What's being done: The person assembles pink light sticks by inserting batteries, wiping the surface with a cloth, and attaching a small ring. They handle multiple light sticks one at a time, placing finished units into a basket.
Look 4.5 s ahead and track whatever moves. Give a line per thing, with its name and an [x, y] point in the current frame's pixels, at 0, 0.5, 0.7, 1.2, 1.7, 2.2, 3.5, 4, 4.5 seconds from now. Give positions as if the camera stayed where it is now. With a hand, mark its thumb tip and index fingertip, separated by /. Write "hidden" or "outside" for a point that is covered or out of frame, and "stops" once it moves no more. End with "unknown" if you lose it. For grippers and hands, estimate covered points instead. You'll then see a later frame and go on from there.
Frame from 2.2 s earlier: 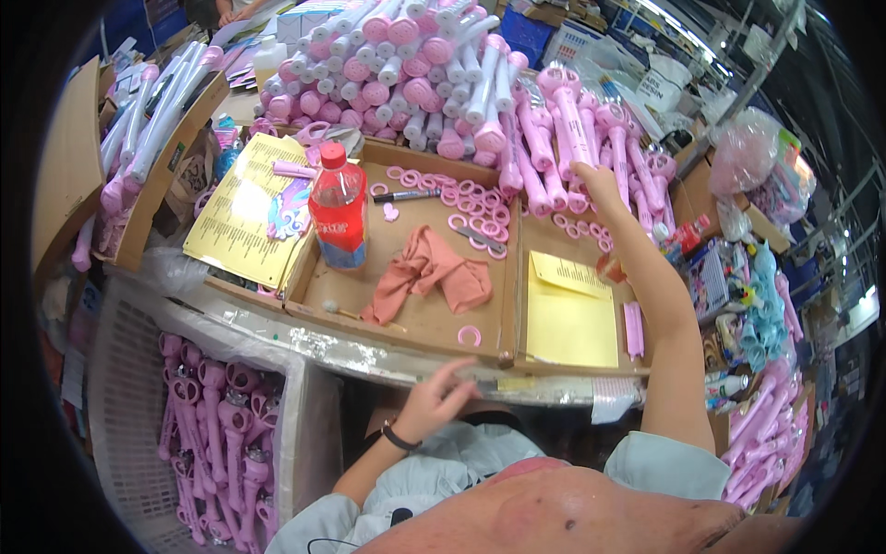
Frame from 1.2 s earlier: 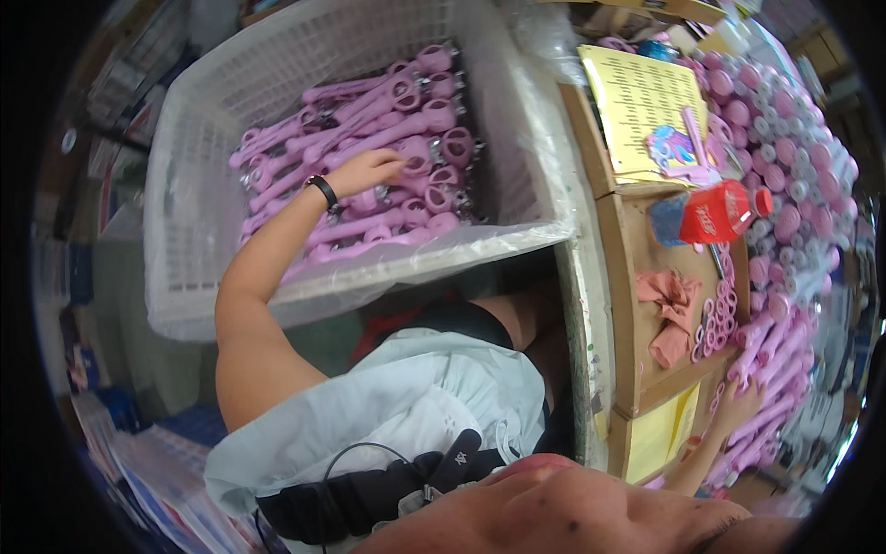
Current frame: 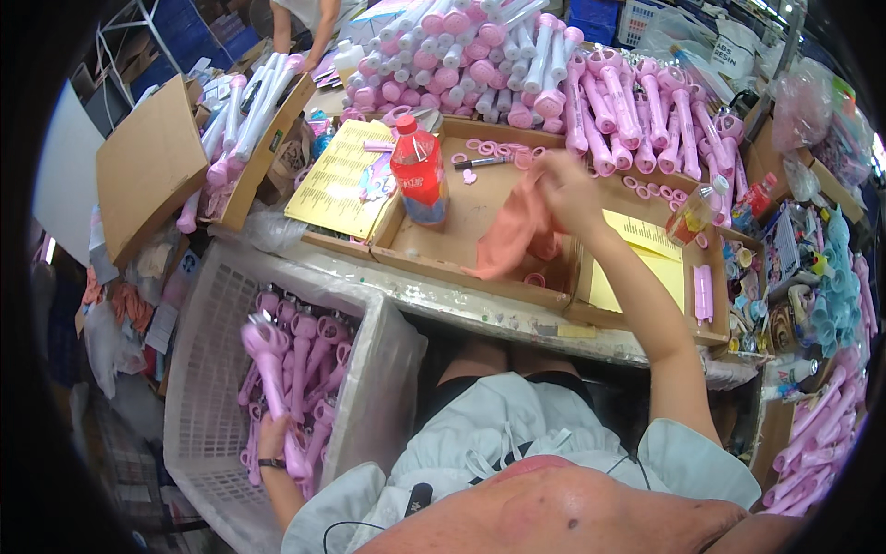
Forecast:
pink light stick with silver crown: [275, 388] [505, 277] [547, 266] [551, 279] [534, 234] [452, 315] [464, 329] [486, 349] [486, 351]
salmon cloth: [521, 224] [549, 216] [574, 262] [531, 237] [493, 312] [494, 332] [513, 268] [549, 274] [555, 295]
left hand: [287, 415]/[286, 413] [514, 334]/[502, 295] [534, 343]/[517, 302] [504, 353]/[533, 343] [441, 303]/[435, 280] [455, 317]/[458, 274] [490, 334]/[435, 275] [486, 357]/[498, 301] [502, 368]/[498, 304]
right hand: [541, 169]/[540, 161] [509, 273]/[511, 252] [536, 258]/[554, 238] [587, 232]/[555, 203] [492, 340]/[495, 315] [487, 352]/[494, 306] [493, 256]/[486, 241] [542, 271]/[501, 243] [553, 279]/[519, 252]

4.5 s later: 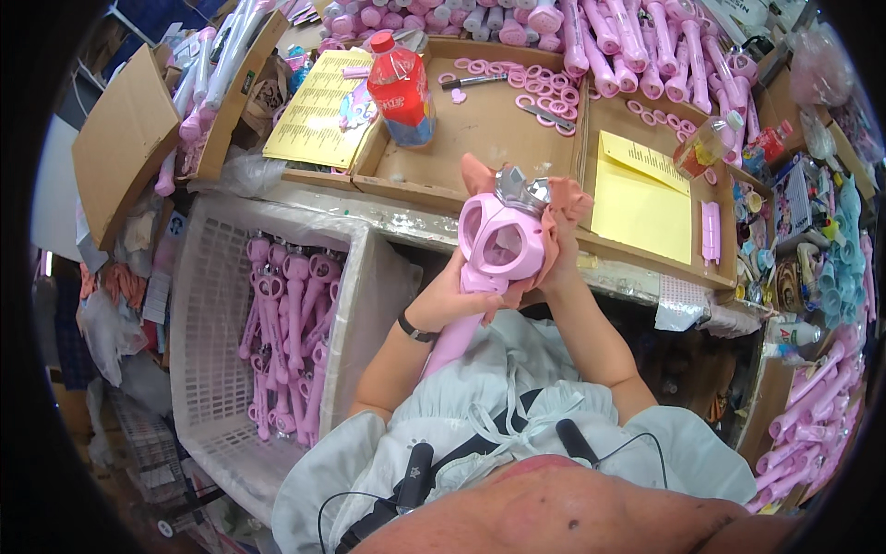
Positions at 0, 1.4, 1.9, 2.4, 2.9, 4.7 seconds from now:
pink light stick with silver crown: [478, 284] [361, 242] [391, 248] [388, 253] [387, 260] [511, 240]
salmon cloth: [554, 222] [494, 119] [482, 150] stops
left hand: [496, 303]/[492, 231] [270, 223]/[325, 171] [279, 226]/[323, 187] [289, 236]/[331, 192] [280, 252]/[323, 199] [489, 240]/[529, 266]
right hand: [551, 204]/[513, 173] [489, 138]/[510, 84] [492, 339]/[494, 285] [543, 290]/[490, 344] [532, 297]/[481, 332] [541, 330]/[548, 313]

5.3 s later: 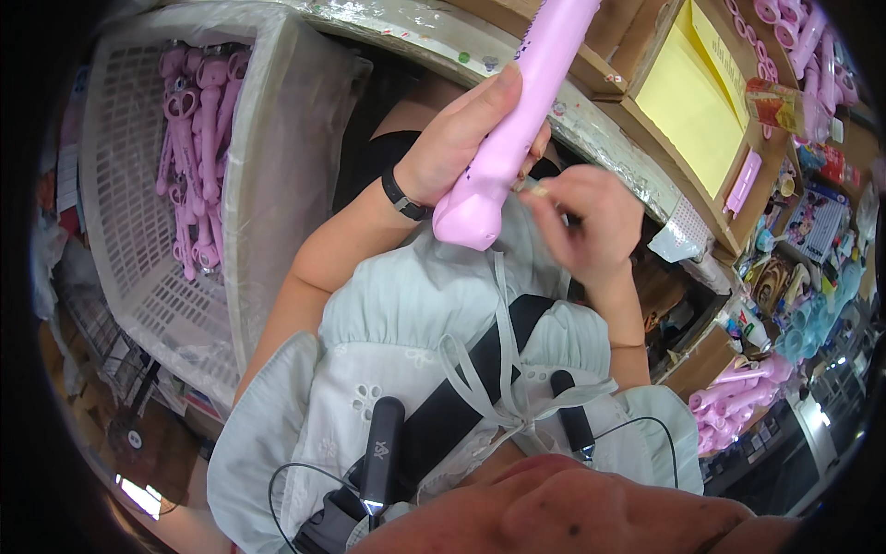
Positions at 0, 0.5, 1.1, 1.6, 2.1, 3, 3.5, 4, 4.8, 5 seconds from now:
pink light stick with silver crown: [537, 72] [539, 72] [548, 71] [558, 73] [559, 72] [540, 61] [526, 39] [509, 76] [493, 86] [482, 90]
small thin blade tool: [534, 191] [548, 171] [527, 229] [517, 245] [530, 228] [619, 80] hidden hidden hidden hidden
left hand: [505, 63]/[544, 112] [514, 69]/[544, 116] [519, 77]/[549, 112] [544, 89]/[559, 86] [544, 92]/[557, 86] [489, 73]/[532, 120] [523, 76]/[518, 27] [532, 72]/[517, 25] [427, 59]/[511, 14] [403, 64]/outside
right hand: [524, 199]/[551, 190] [529, 191]/[558, 182] [529, 233]/[552, 225] [517, 248]/[538, 242] [530, 233]/[552, 228] [561, 195]/[603, 90] [489, 178]/[522, 133] [499, 210]/[533, 163] [507, 220]/[534, 176] [509, 224]/[534, 180]

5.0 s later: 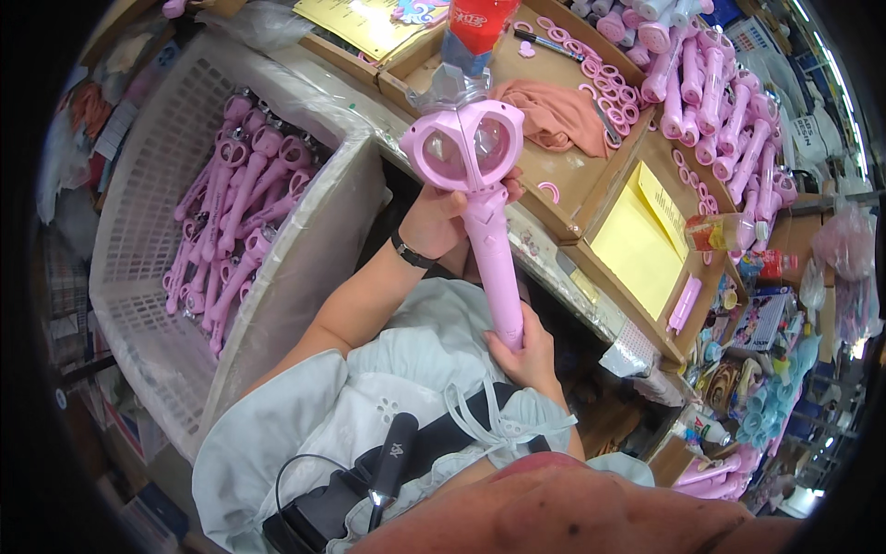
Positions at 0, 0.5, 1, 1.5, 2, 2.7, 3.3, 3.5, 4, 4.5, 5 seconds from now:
pink light stick with silver crown: [487, 229] [495, 231] [480, 232] [487, 228] [490, 231] [489, 193] [468, 179] [474, 184] [470, 202] stops
clear printed label sticker: hidden hidden hidden hidden hidden hidden hidden [669, 260] [546, 227] stops
left hand: [457, 199]/[498, 150] [488, 228]/[510, 162] [464, 215]/[479, 167] [473, 215]/[482, 172] [472, 216]/[487, 179] [378, 169]/[418, 127] [384, 175]/[398, 127] [400, 180]/[405, 131] [431, 213]/[419, 150] [433, 205]/[421, 145] [436, 205]/[425, 146]
right hand: [487, 335]/[510, 303] [491, 321]/[510, 292] [655, 206]/[659, 193] [650, 202]/[665, 195] [655, 198]/[660, 191] [680, 203]/[682, 202] [712, 200]/[717, 198] [689, 253]/[697, 253] [572, 239]/[583, 235] [570, 232]/[584, 228] [568, 232]/[580, 230]

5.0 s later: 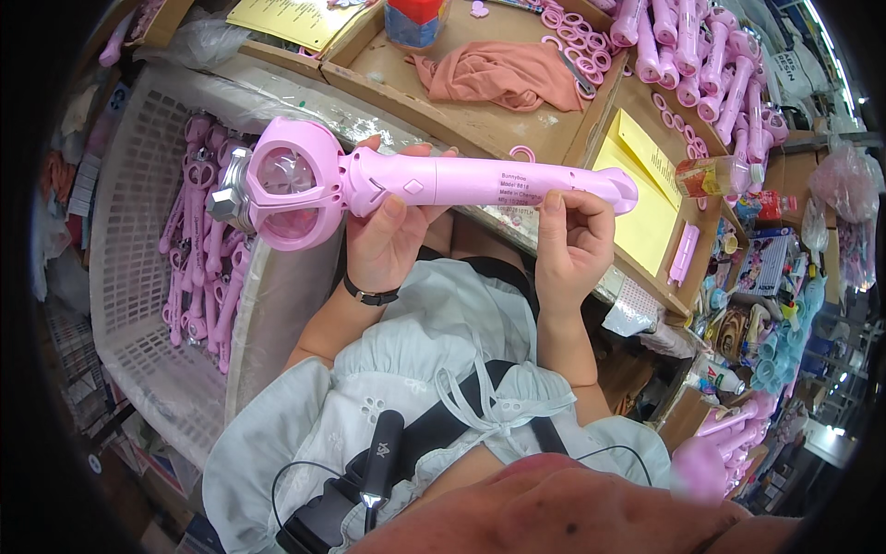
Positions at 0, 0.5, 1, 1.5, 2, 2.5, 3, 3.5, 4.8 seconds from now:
pink light stick with silver crown: [429, 183] [429, 183] [453, 192] [629, 235] [624, 133] [534, 131] [511, 97] [496, 134] [641, 89]
clear printed label sticker: [519, 191] [518, 190] [581, 218] [627, 241] [581, 218] [515, 190] [494, 182] [486, 220] hidden
left hand: [395, 196]/[375, 134] [397, 199]/[375, 135] [401, 207]/[356, 160] [564, 185]/[562, 136] [604, 160]/[597, 112] [502, 108]/[536, 91] [527, 182]/[512, 142] [514, 129]/[523, 99] [479, 88]/[485, 54]
right hand: [546, 200]/[559, 196] [545, 202]/[558, 197] [504, 199]/[536, 194] [660, 305]/[672, 312] [563, 281]/[582, 256] [462, 282]/[481, 245] [462, 259]/[484, 232] [455, 282]/[473, 254] [607, 259]/[578, 227]

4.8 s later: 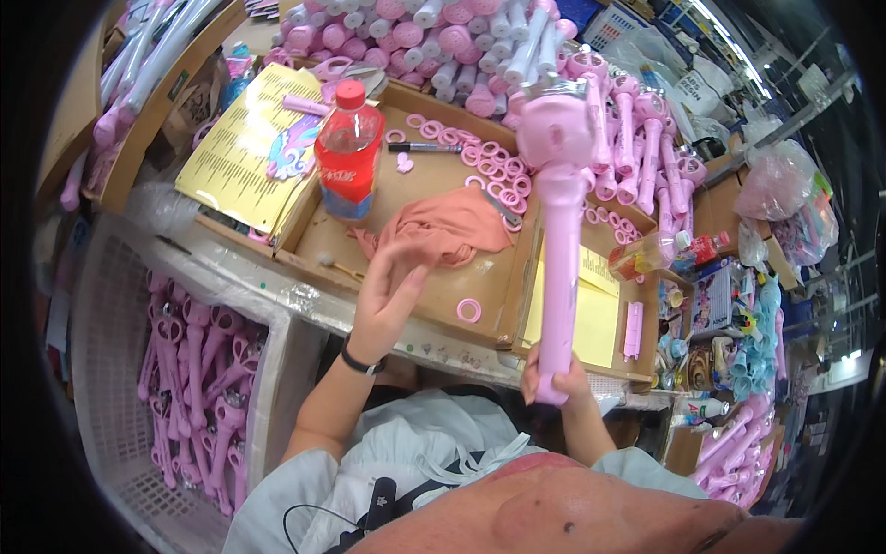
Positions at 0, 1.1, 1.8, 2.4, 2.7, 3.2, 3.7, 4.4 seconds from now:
pink light stick with silver crown: [561, 235] [457, 295] [444, 300] [506, 266] [628, 123] [618, 107] [608, 109] [608, 109]
left hand: [421, 274]/[420, 237] [421, 256]/[385, 209] [414, 242]/[384, 205] [398, 265]/[398, 234] [402, 311]/[410, 301] [391, 326]/[398, 321] [351, 362]/[355, 354] [206, 407]/[198, 400]
right hand: [559, 381]/[529, 358] [474, 411]/[489, 360] [473, 413]/[486, 364] [500, 391]/[505, 343] [611, 165]/[627, 160] [610, 123]/[628, 123] [611, 164]/[625, 151] [617, 235]/[621, 225]

